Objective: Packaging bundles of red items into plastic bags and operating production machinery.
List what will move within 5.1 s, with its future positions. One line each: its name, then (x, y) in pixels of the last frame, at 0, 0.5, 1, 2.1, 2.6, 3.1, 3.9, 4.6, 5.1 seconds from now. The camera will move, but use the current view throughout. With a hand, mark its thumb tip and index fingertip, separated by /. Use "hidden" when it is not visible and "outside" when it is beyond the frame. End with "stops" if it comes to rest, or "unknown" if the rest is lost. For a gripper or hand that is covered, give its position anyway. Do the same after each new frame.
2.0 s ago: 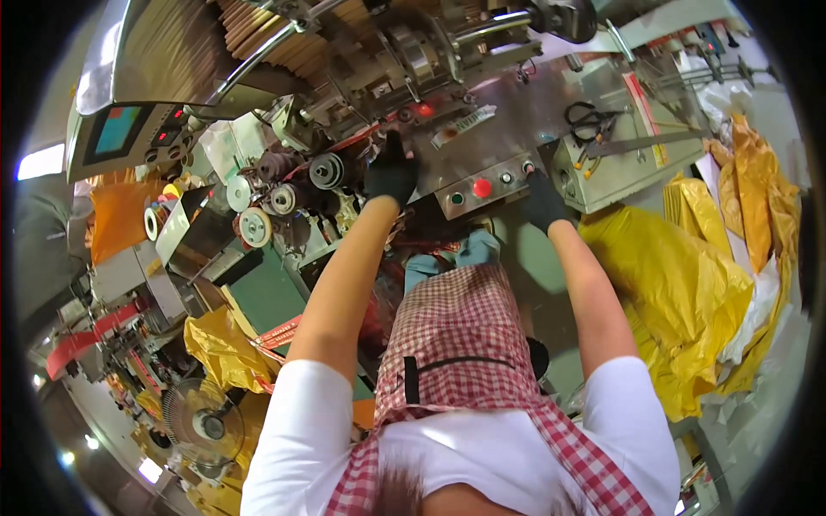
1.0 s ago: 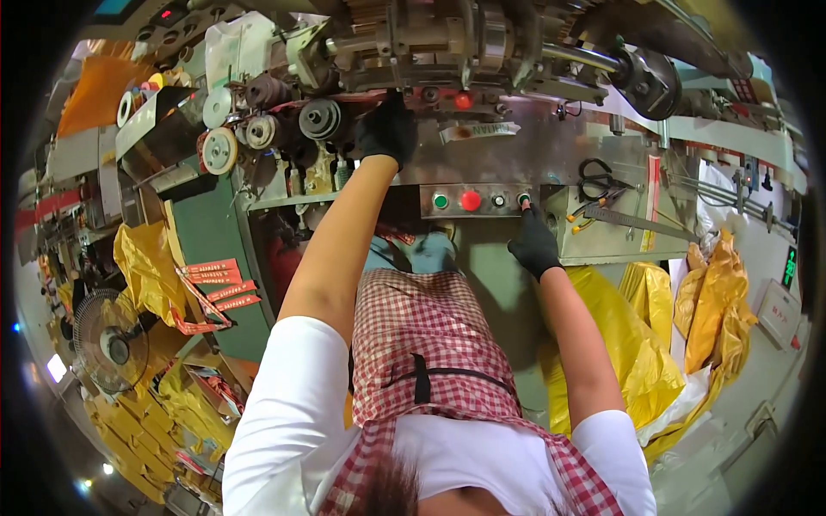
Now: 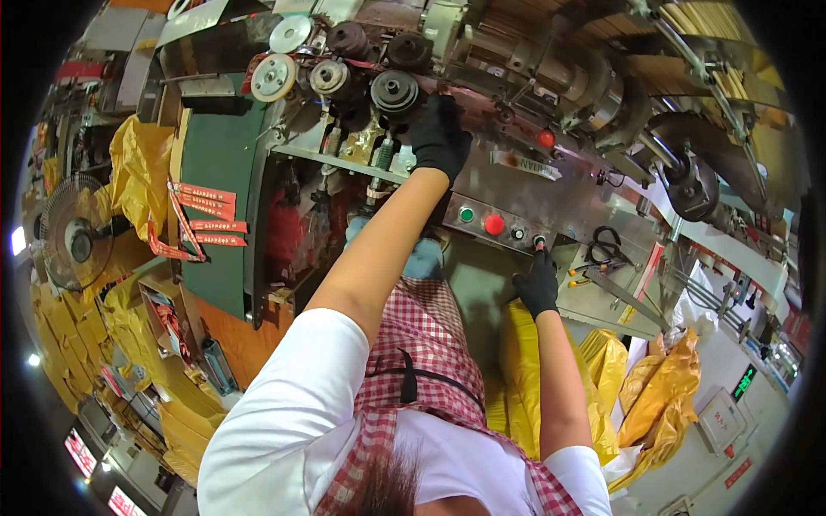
long red and white wrapper strip: (432, 80) (441, 84) (439, 87) (447, 91) (447, 90) (445, 89) (438, 82) (450, 89) (450, 89)
left hand: (460, 129)/(450, 94) (472, 128)/(459, 99) (472, 112)/(467, 111) (503, 109)/(498, 110) (496, 111)/(492, 105) (497, 115)/(494, 104) (477, 120)/(480, 101) (389, 320)/(387, 301) (320, 209)/(312, 197)
right hand: (520, 276)/(543, 241) (520, 276)/(544, 242) (521, 276)/(544, 241) (525, 275)/(544, 244) (503, 120)/(515, 116) (495, 123)/(511, 121) (520, 250)/(538, 233) (525, 265)/(542, 241) (522, 265)/(545, 242)

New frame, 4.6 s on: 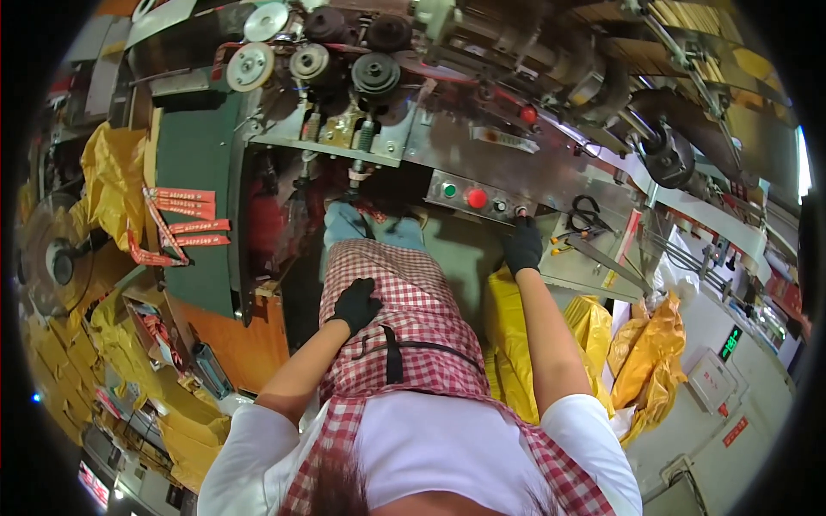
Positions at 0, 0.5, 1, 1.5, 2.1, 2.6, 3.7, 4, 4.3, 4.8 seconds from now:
long red and white wrapper strip: (423, 68) (423, 68) (362, 53) (368, 53) (349, 50) (346, 48) (351, 47) (352, 47) (348, 47) (336, 45)
left hand: (378, 302)/(374, 283) (300, 197)/(291, 186) (330, 42)/(338, 38) (341, 41)/(350, 34) (231, 52)/(234, 44) (230, 82)/(238, 67) (299, 31)/(306, 22) (290, 31)/(296, 23) (283, 32)/(287, 22) (257, 34)/(258, 26)

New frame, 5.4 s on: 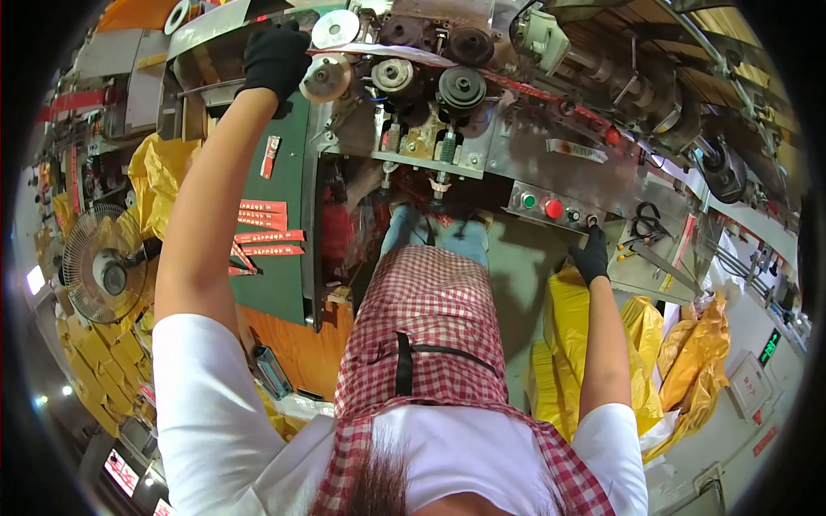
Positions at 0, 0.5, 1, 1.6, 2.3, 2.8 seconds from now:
long red and white wrapper strip: (400, 53) (405, 54) (428, 61) (464, 64) (447, 60) (443, 63)
left hand: (303, 55)/(301, 44) (273, 59)/(277, 48) (395, 139)/(406, 109) (539, 107)/(534, 92) (549, 100)/(542, 99) (547, 102)/(542, 99)
right hand: (571, 247)/(593, 221) (571, 248)/(592, 222) (575, 249)/(594, 225) (574, 159)/(581, 134) (570, 113)/(565, 104) (568, 111)/(565, 104)

